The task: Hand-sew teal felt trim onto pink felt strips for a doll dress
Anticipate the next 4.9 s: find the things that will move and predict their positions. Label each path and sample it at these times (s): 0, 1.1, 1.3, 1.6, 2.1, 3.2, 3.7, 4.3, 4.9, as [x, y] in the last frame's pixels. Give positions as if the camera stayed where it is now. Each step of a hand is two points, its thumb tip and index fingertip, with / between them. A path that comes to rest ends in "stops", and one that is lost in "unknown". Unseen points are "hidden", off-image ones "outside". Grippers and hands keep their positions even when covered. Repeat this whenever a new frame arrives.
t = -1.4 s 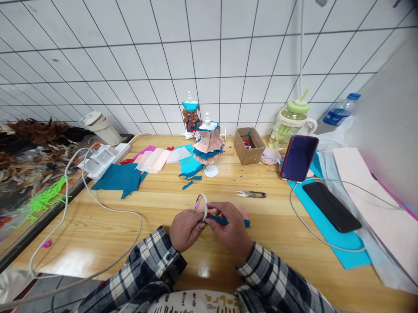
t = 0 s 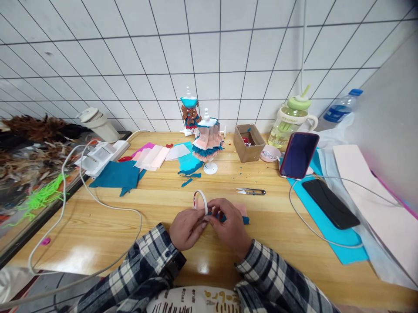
white tape roll: [201, 203] [190, 214] [201, 215] [201, 210] [204, 210] [206, 206] [205, 207] [207, 206] [204, 203]
left hand: [204, 223]/[210, 212] [202, 222]/[212, 221] [203, 231]/[215, 227] [207, 230]/[215, 222] [206, 228]/[214, 219] [204, 226]/[214, 218] [201, 226]/[212, 223] [203, 225]/[209, 226] [203, 222]/[212, 214]
right hand: [207, 215]/[208, 210] [210, 214]/[204, 210] [205, 224]/[199, 219] [202, 227]/[198, 224] [210, 221]/[200, 218] [211, 216]/[207, 214] [210, 218]/[207, 214] [210, 215]/[209, 212] [206, 219]/[204, 218]

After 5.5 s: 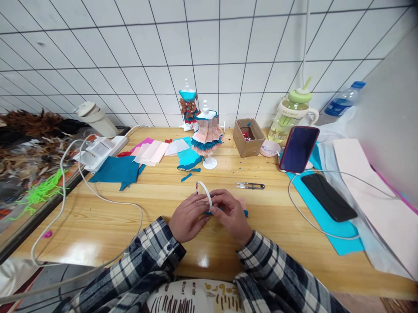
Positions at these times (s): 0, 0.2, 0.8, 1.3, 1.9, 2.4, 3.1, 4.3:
right hand: [211, 208]/[208, 206] [207, 212]/[204, 209] [214, 208]/[209, 207] [209, 213]/[206, 214] [210, 211]/[207, 213] [212, 211]/[208, 213] [211, 210]/[207, 214] [206, 209]/[207, 203]

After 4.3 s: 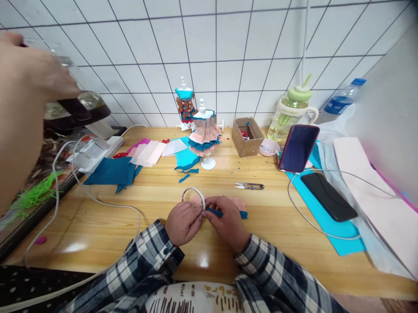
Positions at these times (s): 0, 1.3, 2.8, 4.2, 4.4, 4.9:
white tape roll: [194, 201] [207, 201] [208, 199] [195, 200] stops
right hand: [204, 212]/[205, 205] [206, 212]/[208, 202] [206, 213]/[215, 206] [208, 209]/[206, 200] [208, 210]/[206, 202] [209, 207]/[212, 192]

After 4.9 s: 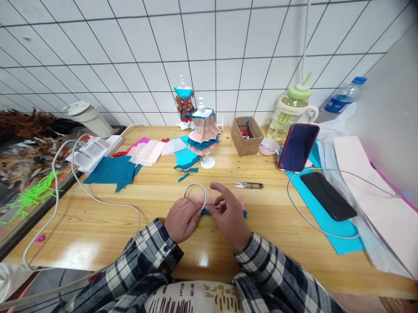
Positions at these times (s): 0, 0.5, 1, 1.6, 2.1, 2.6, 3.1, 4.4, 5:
white tape roll: [195, 197] [178, 190] [171, 181] stops
small white tape piece: hidden [210, 206] [206, 206] [204, 210] [199, 201] [205, 202] [204, 209] [201, 211] [198, 211]
left hand: [199, 212]/[205, 209] [173, 195]/[180, 199] [181, 196]/[186, 188] [203, 211]/[204, 212] [195, 205]/[201, 207] [200, 213]/[209, 209] [199, 217]/[207, 213] [195, 215]/[203, 215] [191, 212]/[199, 211]
right hand: [208, 206]/[211, 191] [215, 208]/[212, 211] [211, 206]/[212, 208] [210, 207]/[211, 208] [212, 204]/[214, 192] [208, 211]/[204, 207] [209, 212]/[207, 212] [233, 148]/[239, 150] [244, 132]/[241, 131]

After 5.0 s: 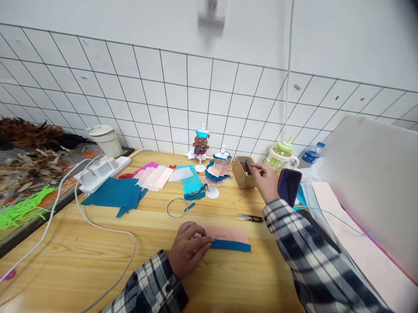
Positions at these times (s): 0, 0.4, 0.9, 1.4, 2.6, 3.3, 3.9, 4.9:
small white tape piece: [212, 241] [216, 241] [217, 248] hidden hidden hidden hidden hidden
left hand: [206, 242]/[214, 241] [208, 244]/[216, 242] [213, 250]/[216, 249] [198, 242]/[196, 234] [193, 252]/[194, 251] [190, 259]/[192, 259] [192, 273]/[199, 251] [194, 274]/[198, 255]
right hand: [252, 171]/[247, 169] [218, 243]/[216, 239] [219, 246]/[218, 250] [216, 232]/[211, 232] [199, 240]/[195, 242] stops

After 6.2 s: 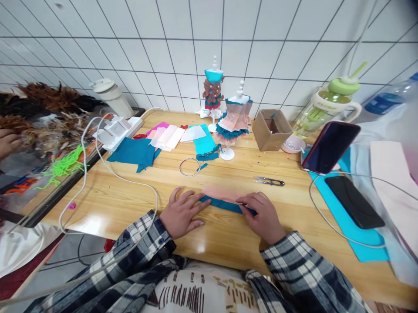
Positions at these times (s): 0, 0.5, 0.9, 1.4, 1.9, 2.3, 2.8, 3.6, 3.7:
white tape roll: [190, 167] [190, 167] [187, 168] [220, 183] [222, 186] [219, 185] [221, 188] [210, 180] [187, 162]
teal felt strip: [229, 206] [244, 202] [249, 200] stops
small white tape piece: hidden hidden hidden hidden hidden hidden hidden [225, 198] [232, 194]
left hand: [203, 222]/[211, 202] [205, 212]/[210, 191] [186, 175]/[185, 174] [215, 195]/[217, 189] [221, 200]/[228, 193] [220, 200]/[227, 193] [219, 198]/[225, 192] [203, 182]/[205, 181] [188, 171]/[190, 168]
right hand: [241, 205]/[237, 203] [244, 209]/[241, 207] [250, 203]/[245, 201] [226, 198]/[226, 182] [229, 197]/[236, 187] [228, 195]/[229, 194] [230, 194]/[233, 189] [232, 198]/[228, 201] [239, 194]/[236, 198]

